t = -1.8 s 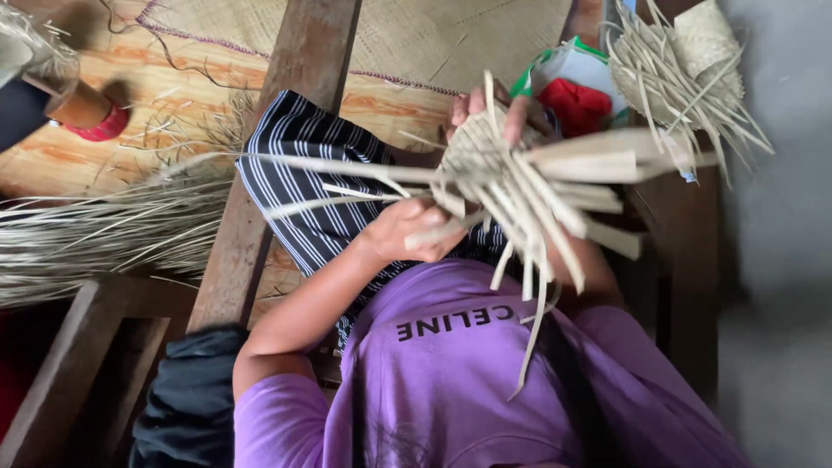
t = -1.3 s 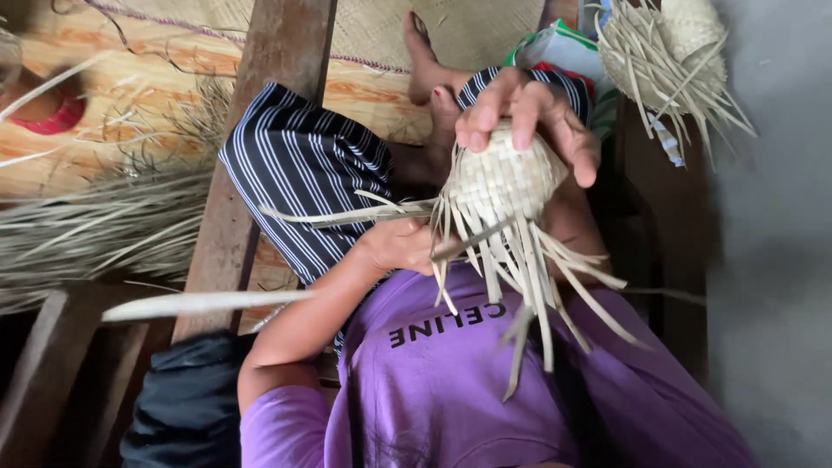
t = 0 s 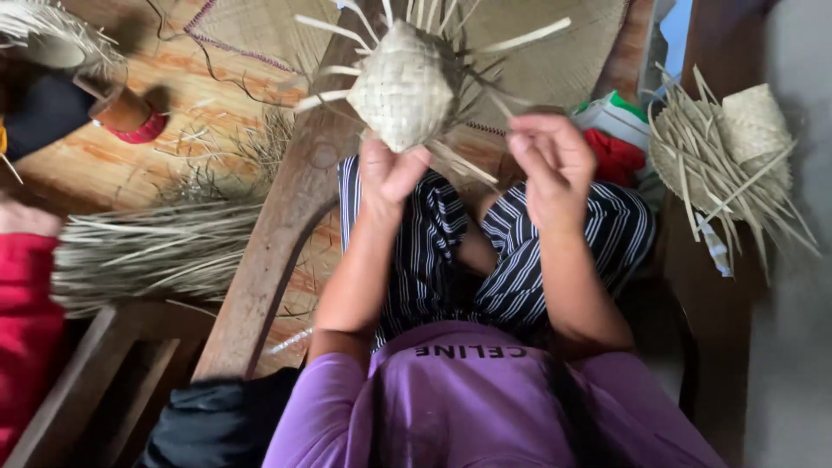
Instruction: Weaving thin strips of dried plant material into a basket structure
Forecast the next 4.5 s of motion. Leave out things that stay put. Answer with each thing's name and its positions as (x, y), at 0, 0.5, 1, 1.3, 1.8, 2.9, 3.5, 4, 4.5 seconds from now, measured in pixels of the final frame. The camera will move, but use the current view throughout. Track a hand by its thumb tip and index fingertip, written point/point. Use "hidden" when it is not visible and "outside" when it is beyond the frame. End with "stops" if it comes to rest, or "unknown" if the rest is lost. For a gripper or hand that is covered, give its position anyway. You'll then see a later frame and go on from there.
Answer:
small partly woven straw basket: (404, 88) (423, 91) (394, 40) (393, 50) (448, 57) (335, 79) (384, 96) (396, 110) (401, 104)
left hand: (401, 118)/(406, 96) (436, 83)/(450, 70) (406, 43)/(419, 37) (403, 55)/(416, 45) (436, 66)/(449, 53) (351, 109)/(355, 119) (395, 121)/(392, 126) (396, 123)/(396, 127) (401, 128)/(397, 123)
right hand: (516, 141)/(518, 120) (559, 102)/(570, 97) (523, 31)/(530, 29) (467, 63)/(469, 44) (471, 77)/(475, 84) (413, 85)/(409, 84) (410, 124)/(401, 126) (401, 155)/(403, 149) (415, 133)/(411, 132)

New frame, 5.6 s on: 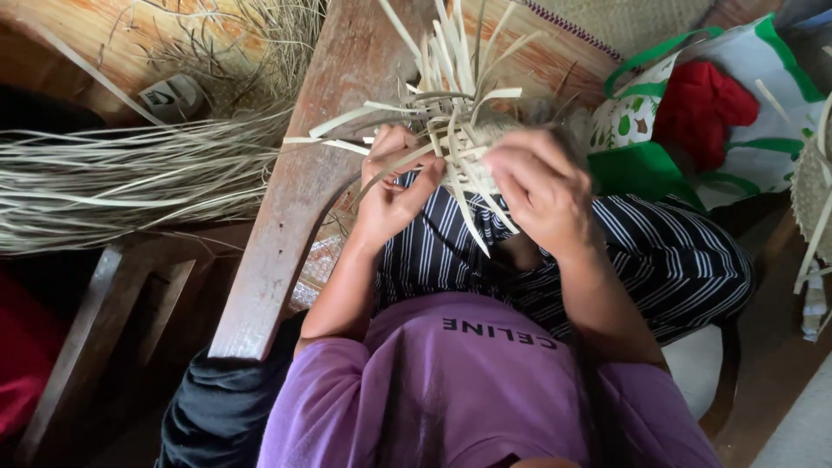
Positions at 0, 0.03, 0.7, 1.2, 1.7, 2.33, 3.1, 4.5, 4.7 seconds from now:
small partly woven straw basket: (471, 140) (470, 142) (470, 147) (478, 147) (476, 155) (465, 160) (466, 161) (496, 165) (489, 165)
left hand: (442, 164)/(439, 172) (443, 164)/(439, 174) (456, 193)/(450, 199) (444, 186)/(443, 185) (456, 189)/(458, 178) (457, 189)/(461, 186) (460, 166)/(459, 142) (483, 197)/(477, 187) (484, 189)/(476, 187)
right hand: (487, 157)/(479, 157) (483, 164)/(474, 166) (460, 189)/(461, 179) (454, 201)/(447, 195) (463, 168)/(455, 159) (467, 175)/(460, 169) (446, 206)/(448, 191) (478, 182)/(467, 171) (480, 160)/(476, 154)

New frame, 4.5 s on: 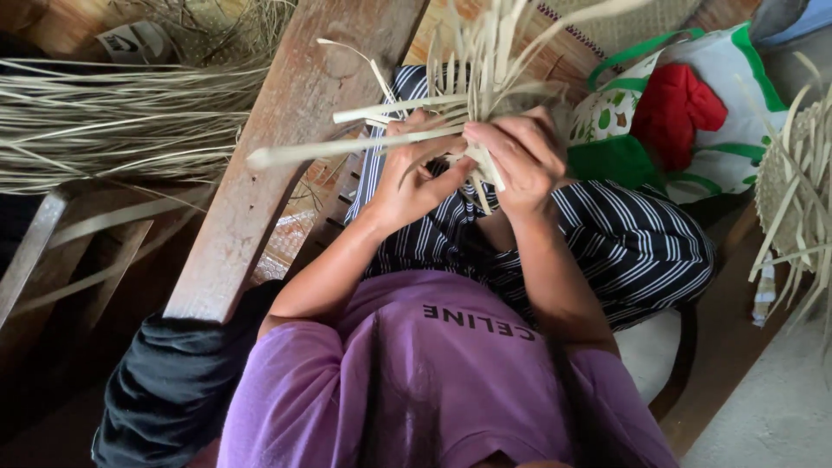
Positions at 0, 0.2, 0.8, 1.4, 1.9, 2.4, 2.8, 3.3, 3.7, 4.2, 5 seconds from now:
small partly woven straw basket: (491, 124) (483, 126) (487, 144) (477, 121) (452, 109) (462, 108) (466, 107) (462, 107) (459, 103) (474, 110) (504, 140)
left hand: (474, 159)/(469, 149) (475, 152)/(467, 149) (475, 153)/(473, 161) (455, 145)/(457, 138) (452, 122)/(439, 115) (445, 124)/(439, 124) (443, 131)/(440, 110) (370, 72)/(378, 65) (360, 170)/(372, 165) (435, 126)/(426, 124) (482, 163)/(480, 161)
right hand: (473, 136)/(463, 125) (475, 119)/(471, 112) (487, 124)/(484, 125) (493, 166)/(487, 158) (459, 121)/(445, 96) (460, 121)/(461, 113) (459, 121)/(461, 122) (467, 120)/(446, 110) (467, 120)/(450, 112) (476, 128)/(486, 96) (495, 136)/(493, 130)

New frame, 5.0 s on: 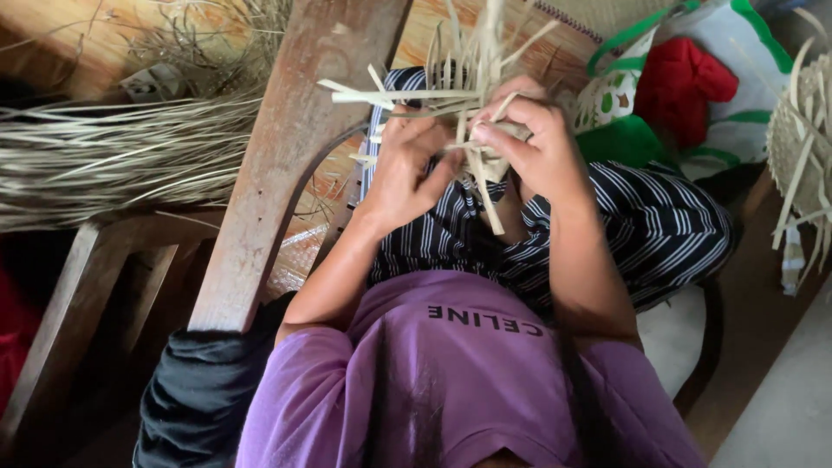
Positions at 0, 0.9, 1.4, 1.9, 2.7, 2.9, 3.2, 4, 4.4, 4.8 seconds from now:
small partly woven straw basket: (484, 130) (483, 132) (480, 142) (483, 145) (486, 147) (489, 144) (488, 149) (474, 120) (462, 114) (458, 116)
left hand: (464, 154)/(463, 153) (485, 161)/(469, 155) (474, 166)/(466, 157) (473, 166)/(478, 155) (443, 155)/(438, 143) (454, 171)/(449, 167) (446, 171)/(442, 164) (428, 145)/(427, 142) (425, 144)/(425, 135) (426, 149)/(433, 130)
right hand: (475, 127)/(473, 122) (467, 131)/(469, 130) (463, 138)/(473, 133) (472, 134)/(474, 128) (498, 139)/(509, 115) (498, 138)/(508, 121) (501, 138)/(510, 121) (508, 111)/(520, 86) (475, 129)/(471, 118) (467, 129)/(473, 129)

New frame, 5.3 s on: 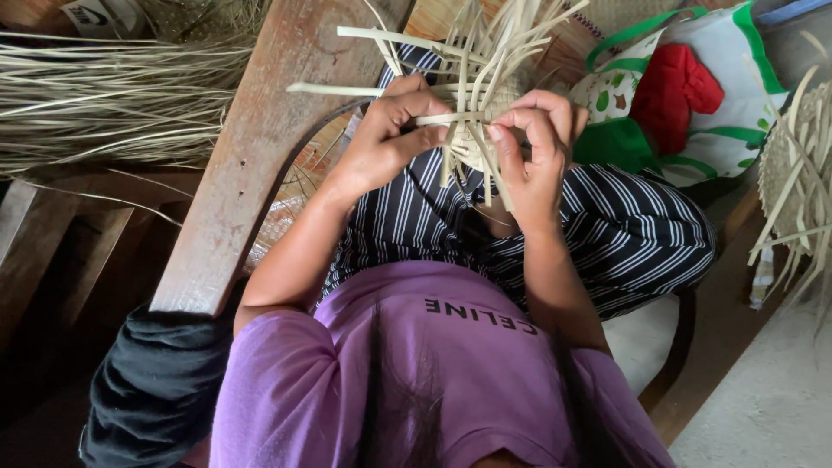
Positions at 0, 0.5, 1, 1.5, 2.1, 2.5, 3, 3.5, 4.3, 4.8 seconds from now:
small partly woven straw basket: (481, 120) (491, 126) (488, 127) (488, 133) (493, 140) (492, 137) (486, 139) stops
left hand: (450, 133)/(451, 139) (453, 148)/(459, 136) (463, 154)/(472, 144) (459, 152)/(454, 153) (462, 165)/(470, 152) (462, 160)/(468, 152) (460, 149)/(453, 159) (459, 145)/(450, 155) (466, 149)/(461, 150) (463, 167)/(469, 156)
right hand: (498, 126)/(499, 127) (504, 131)/(494, 119) (468, 119)/(479, 123) (468, 138)/(481, 150) (473, 153)/(465, 152) (481, 152)/(467, 151) (480, 144)/(485, 151) (480, 148)/(474, 145) (474, 130)/(476, 133) (472, 130)/(474, 135)

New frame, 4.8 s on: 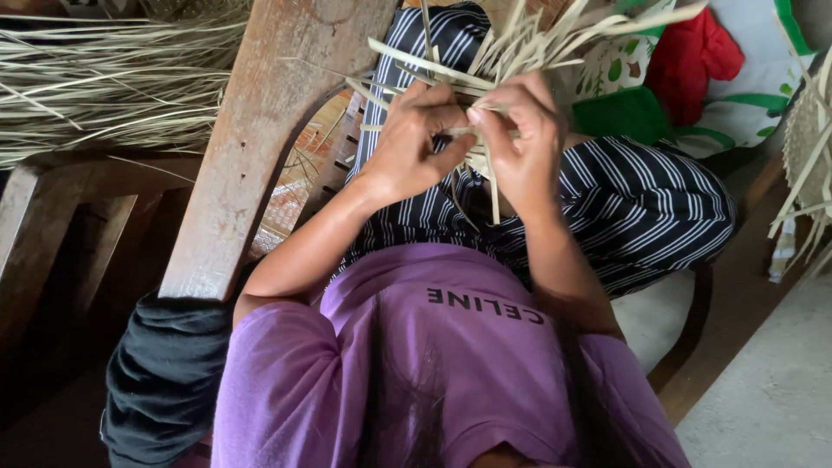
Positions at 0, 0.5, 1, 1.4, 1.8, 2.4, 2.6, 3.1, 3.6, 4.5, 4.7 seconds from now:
small partly woven straw basket: (491, 117) (491, 115) (498, 123) (496, 120) (493, 123) (494, 119) (508, 118) (509, 130) (513, 127) (515, 131) (508, 137)
left hand: (470, 142)/(477, 130) (462, 122)/(457, 138) (473, 136)/(471, 138) (466, 144)/(462, 146) (475, 148)/(482, 136) (478, 151)/(466, 152) (471, 138)/(474, 146) (473, 149)/(477, 150) (489, 145)/(462, 154) (491, 144)/(480, 155) (498, 127)/(484, 143)
right hand: (480, 102)/(482, 107) (468, 139)/(477, 134) (483, 123)/(493, 111) (480, 112)/(492, 109) (491, 128)/(483, 117) (479, 111)/(471, 117) (468, 145)/(466, 154) (460, 172)/(460, 180) (486, 164)/(484, 161) (504, 121)/(500, 124) (518, 115)/(509, 113)

